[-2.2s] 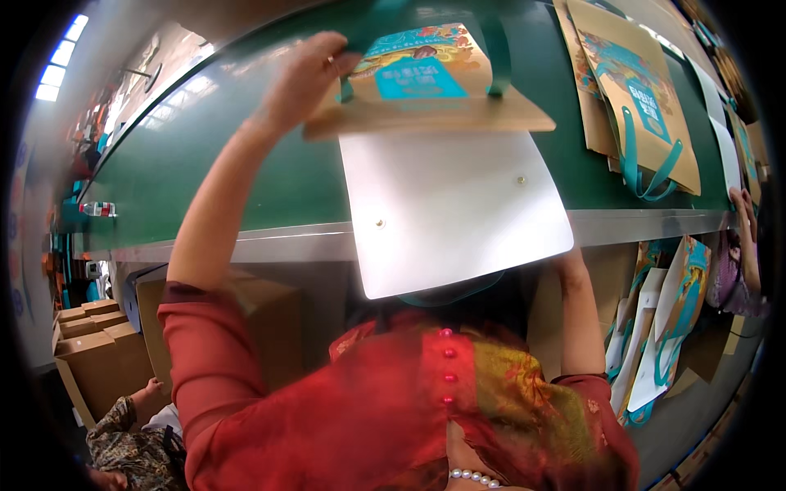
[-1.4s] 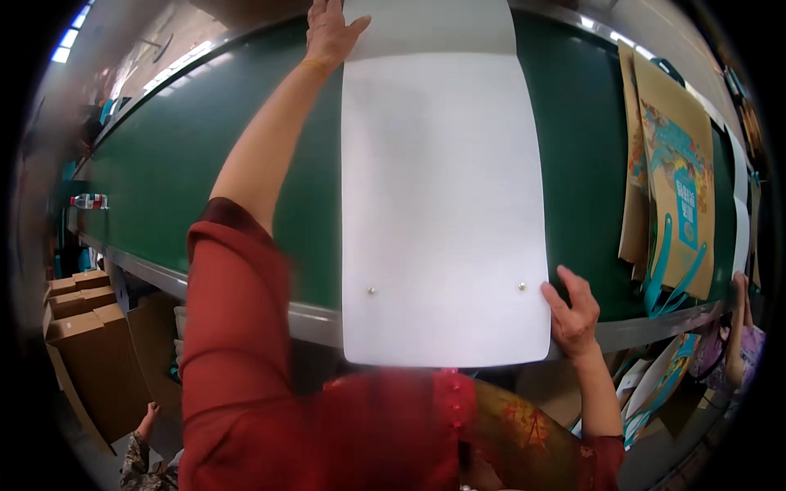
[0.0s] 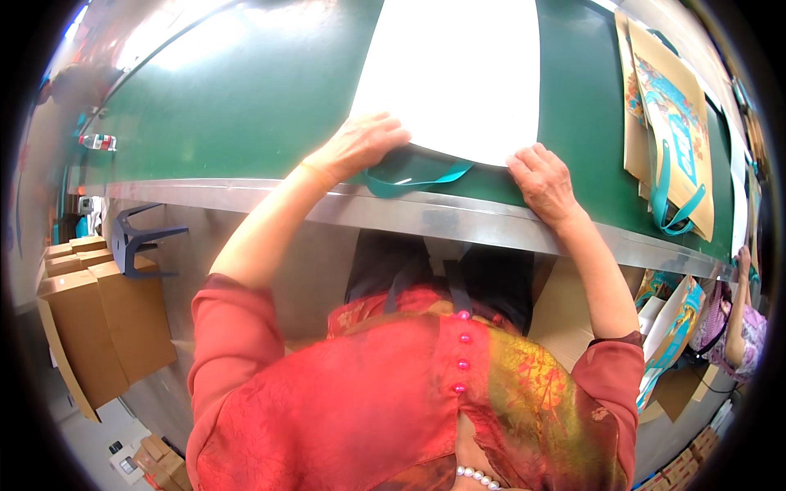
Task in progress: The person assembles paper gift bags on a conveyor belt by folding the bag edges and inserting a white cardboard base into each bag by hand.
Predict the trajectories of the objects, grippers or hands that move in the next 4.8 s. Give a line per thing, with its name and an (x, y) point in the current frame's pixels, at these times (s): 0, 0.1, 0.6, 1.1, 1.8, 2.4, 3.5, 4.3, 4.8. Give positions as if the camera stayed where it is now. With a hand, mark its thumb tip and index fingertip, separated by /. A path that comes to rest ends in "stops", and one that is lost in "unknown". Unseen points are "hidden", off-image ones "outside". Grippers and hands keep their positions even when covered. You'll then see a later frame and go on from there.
left hand: (396, 141)/(398, 141) (399, 135)/(401, 137) (408, 144)/(409, 145) (418, 129)/(408, 130) (435, 131)/(404, 126) (437, 131)/(414, 90) (424, 118)/(414, 100) (364, 149)/(363, 139) (368, 126)/(365, 124)
right hand: (522, 171)/(515, 164) (518, 170)/(512, 163) (487, 161)/(486, 157) (480, 144)/(494, 149) (472, 136)/(489, 141) (485, 135)/(493, 127) (555, 114)/(542, 108) (473, 164)/(473, 157) (438, 141)/(448, 139)

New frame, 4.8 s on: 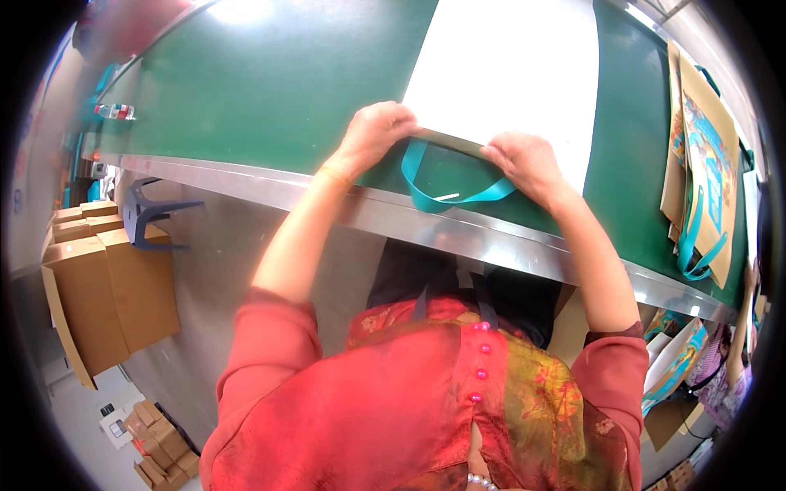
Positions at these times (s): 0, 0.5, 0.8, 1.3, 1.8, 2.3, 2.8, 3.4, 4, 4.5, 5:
gold and white paper gift bag with teal handles: (510, 71) (512, 77) (511, 86) (506, 86) (521, 49) (511, 73) (514, 67) (519, 58) (510, 67) (506, 57) (509, 58)
left hand: (415, 127)/(410, 124) (419, 121)/(410, 118) (413, 119)/(407, 117) (406, 120)/(401, 114) (466, 138)/(473, 100) (483, 138)/(481, 92) (468, 136)/(479, 123) (458, 139)/(468, 137) (469, 110)/(464, 108) (479, 112)/(464, 104) (471, 104)/(459, 64)
right hand: (486, 154)/(496, 152) (500, 149)/(513, 149) (535, 162)/(555, 173) (528, 155)/(531, 123) (515, 155)/(517, 120) (511, 141)/(522, 105) (503, 145)/(516, 107) (555, 175)/(555, 166) (554, 141)/(558, 143) (550, 138)/(555, 122) (513, 141)/(530, 108)

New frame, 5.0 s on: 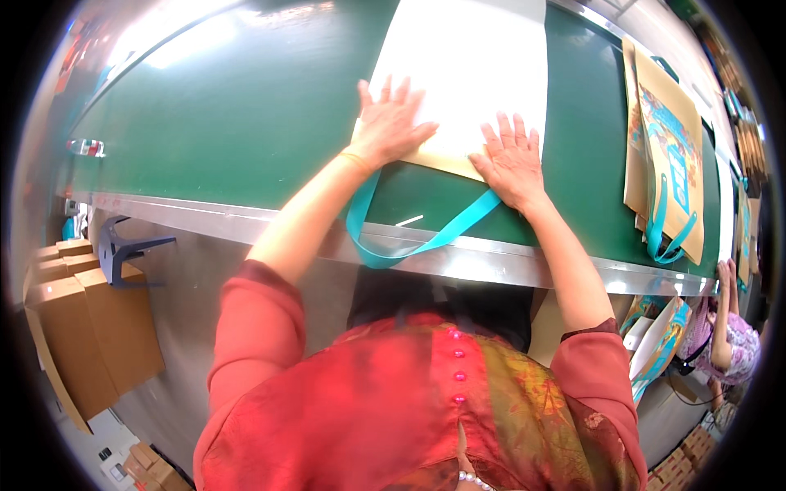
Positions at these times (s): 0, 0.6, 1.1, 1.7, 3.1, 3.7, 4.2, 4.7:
gold and white paper gift bag with teal handles: (464, 76) (467, 72) (460, 60) (479, 52) (472, 56) (497, 98) (497, 183) (480, 99)
right hand: (473, 157)/(487, 123) (468, 152)/(483, 118) (438, 133)/(447, 122) (435, 122)/(450, 94) (462, 117)/(472, 94) (567, 180)/(570, 150) (534, 230)/(529, 225) (534, 185)/(532, 199)

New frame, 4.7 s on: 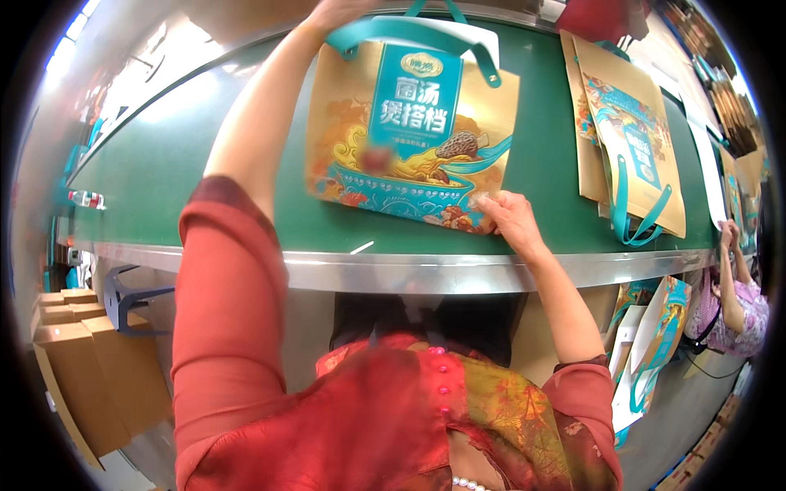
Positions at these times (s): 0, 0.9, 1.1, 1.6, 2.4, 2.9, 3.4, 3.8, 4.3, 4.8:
gold and white paper gift bag with teal handles: (415, 129) (418, 140) (414, 130) (416, 123) (415, 95) (410, 105) (386, 118) (379, 116) (367, 121) (404, 129)
left hand: outside (349, 170)/(333, 141) (363, 183)/(371, 154) (422, 189)/(403, 147) (332, 106)/(326, 78) (408, 168)/(402, 141) (418, 229)/(406, 207) (383, 224)/(386, 218) (350, 223)/(352, 220) (359, 209)/(348, 207)
right hand: (479, 199)/(483, 212) (481, 194)/(507, 169) (440, 198)/(450, 144) (424, 207)/(434, 165) (437, 150)/(428, 157) (540, 127)/(553, 120) (495, 177)/(493, 172) (492, 168)/(480, 161) (466, 183)/(460, 182) (462, 205)/(470, 205)

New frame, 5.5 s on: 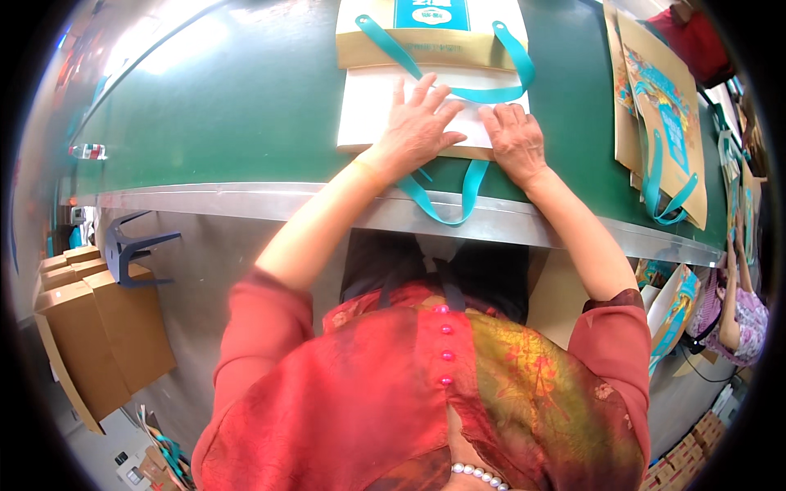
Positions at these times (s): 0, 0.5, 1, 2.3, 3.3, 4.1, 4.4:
gold and white paper gift bag with teal handles: (434, 59) (434, 58) (433, 55) (430, 46) (427, 102) (417, 83) (416, 90)
left hand: (452, 130)/(456, 111) (453, 129)/(456, 109) (402, 127)/(399, 121) (395, 131)/(390, 129) (371, 199)/(384, 193) (378, 162)/(376, 161) (385, 139)/(382, 138)
right hand: (493, 127)/(489, 118) (454, 119)/(458, 95) (459, 117)/(461, 84) (496, 150)/(489, 139) (535, 121)/(526, 129) (497, 122)/(500, 104) (476, 149)/(480, 147)

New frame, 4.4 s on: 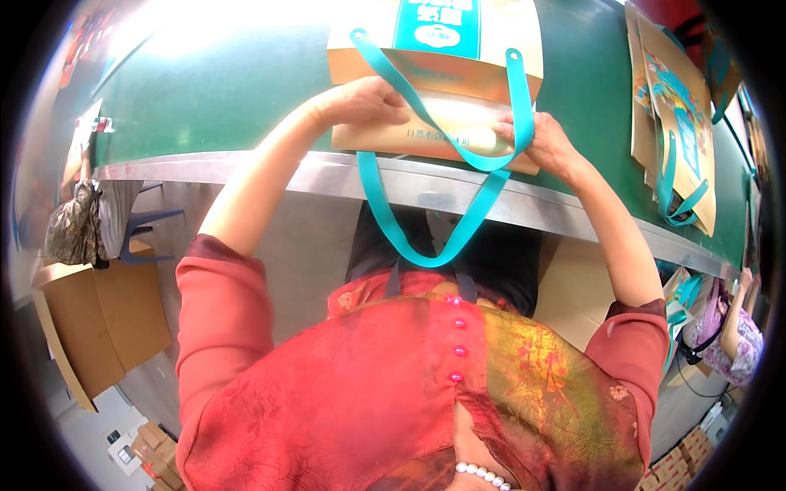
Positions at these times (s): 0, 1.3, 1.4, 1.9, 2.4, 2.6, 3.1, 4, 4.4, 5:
gold and white paper gift bag with teal handles: (436, 68) (440, 65) (441, 65) (437, 53) (450, 49) (446, 44) (439, 47) (441, 51) (440, 58) (433, 60)
left hand: (402, 114)/(398, 114) (411, 111)/(413, 81) (411, 111)/(413, 83) (439, 125)/(425, 83) (461, 135)/(448, 88) (456, 130)/(447, 95) (381, 135)/(364, 109) (364, 111)/(356, 108) (365, 114)/(346, 116) (365, 114)/(317, 82)
right hand: (495, 130)/(497, 129) (454, 142)/(450, 106) (452, 147)/(448, 109) (454, 143)/(448, 107) (452, 144)/(444, 107) (453, 143)/(445, 106) (470, 130)/(467, 104) (536, 68)/(536, 79) (528, 66)/(534, 73) (509, 78)/(532, 68)

